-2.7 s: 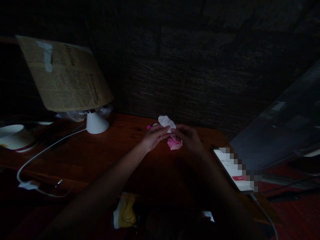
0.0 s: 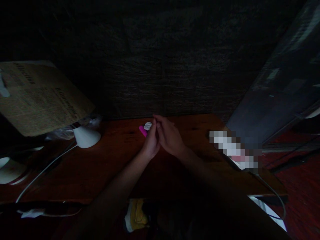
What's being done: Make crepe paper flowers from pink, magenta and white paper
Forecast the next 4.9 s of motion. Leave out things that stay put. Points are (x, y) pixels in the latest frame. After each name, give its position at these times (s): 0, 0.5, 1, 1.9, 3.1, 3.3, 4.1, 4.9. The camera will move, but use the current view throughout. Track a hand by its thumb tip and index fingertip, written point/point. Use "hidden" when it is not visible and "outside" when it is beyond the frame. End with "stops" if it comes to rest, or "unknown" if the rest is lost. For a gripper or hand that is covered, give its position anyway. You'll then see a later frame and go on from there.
white paper petal: hidden (150, 134) (136, 128) (145, 130) (152, 125) (154, 125) (155, 121) (156, 123)
left hand: (154, 117)/(167, 121) (151, 117)/(151, 128) (135, 118)/(138, 125) (134, 111)/(141, 128) (157, 122)/(157, 120) (155, 121)/(158, 120) (159, 123)/(159, 122) (158, 124)/(157, 123)
right hand: (154, 123)/(150, 116) (169, 117)/(161, 114) (171, 113)/(166, 119) (146, 133)/(147, 130) (150, 132)/(151, 135) (151, 132)/(150, 134) (157, 122)/(155, 125) (160, 118)/(158, 120)

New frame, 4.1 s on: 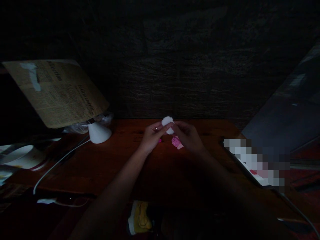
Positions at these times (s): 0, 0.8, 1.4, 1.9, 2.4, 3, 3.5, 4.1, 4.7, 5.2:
white paper petal: (167, 123) (168, 125) (167, 122) (166, 124) (165, 129) (134, 119) (131, 117) (138, 118) (153, 121) (154, 120)
magenta paper roll: (160, 140) (160, 140) (160, 140) (160, 140) (160, 140) (160, 140) (152, 134) (160, 128) (167, 126) (166, 127)
left hand: (172, 125)/(171, 124) (171, 126)/(170, 125) (169, 124)/(167, 124) (166, 121)/(167, 126) (168, 123)/(169, 126) (136, 116)/(133, 116) (139, 118)/(134, 116) (148, 117)/(143, 116) (160, 122)/(157, 119) (161, 122)/(158, 119)
right hand: (171, 124)/(167, 127) (174, 120)/(171, 122) (167, 128)/(166, 130) (167, 130)/(167, 134) (167, 129)/(165, 132) (158, 131)/(160, 134) (152, 135)/(155, 136) (158, 132)/(160, 128) (165, 130)/(166, 119) (164, 131)/(164, 120)

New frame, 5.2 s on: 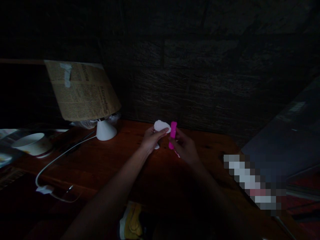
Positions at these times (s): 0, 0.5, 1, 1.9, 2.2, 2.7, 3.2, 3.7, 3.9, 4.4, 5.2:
white paper petal: (162, 126) (162, 125) (162, 129) (139, 115) (142, 113) (154, 119) (155, 120) (156, 121) stops
white paper petal: (157, 147) (157, 147) (157, 147) (151, 143) (157, 137) (176, 124) (179, 121) (179, 123) (178, 125) (178, 124) (176, 124)
magenta paper roll: (173, 135) (173, 135) (172, 137) (145, 123) (146, 121) (162, 127) (164, 129) stops
left hand: (169, 130)/(165, 126) (169, 130)/(165, 125) (171, 133)/(167, 129) (148, 116)/(147, 118) (149, 117)/(150, 118) (164, 124)/(162, 125) (165, 126)/(163, 126) (166, 126)/(164, 127) (167, 126)/(165, 128) (167, 127)/(165, 129) (167, 127)/(167, 127)
right hand: (170, 138)/(171, 128) (173, 134)/(171, 127) (172, 135)/(170, 132) (152, 147)/(154, 146) (159, 140)/(161, 139) (174, 124)/(175, 124) (176, 124)/(176, 121) (175, 126)/(176, 124) (174, 127)/(175, 125) (175, 126)/(177, 124) (173, 127)/(177, 120)

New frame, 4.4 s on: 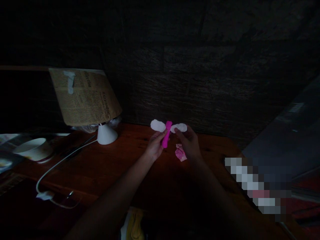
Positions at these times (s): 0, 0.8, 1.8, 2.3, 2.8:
white paper petal: (158, 125) (156, 127) (154, 125) (162, 132) (154, 134)
white paper petal: (179, 128) (177, 128) (187, 128) (189, 139) (179, 140)
magenta paper roll: (167, 134) (166, 134) (163, 133) (167, 143) hidden
left hand: (168, 131)/(166, 133) (168, 130)/(168, 131) (166, 128)/(164, 130) (171, 137)/(169, 137) (171, 133)/(171, 137)
right hand: (175, 129)/(177, 127) (174, 131)/(177, 123) (186, 127)/(185, 128) (193, 122)/(191, 137) (181, 127)/(178, 139)

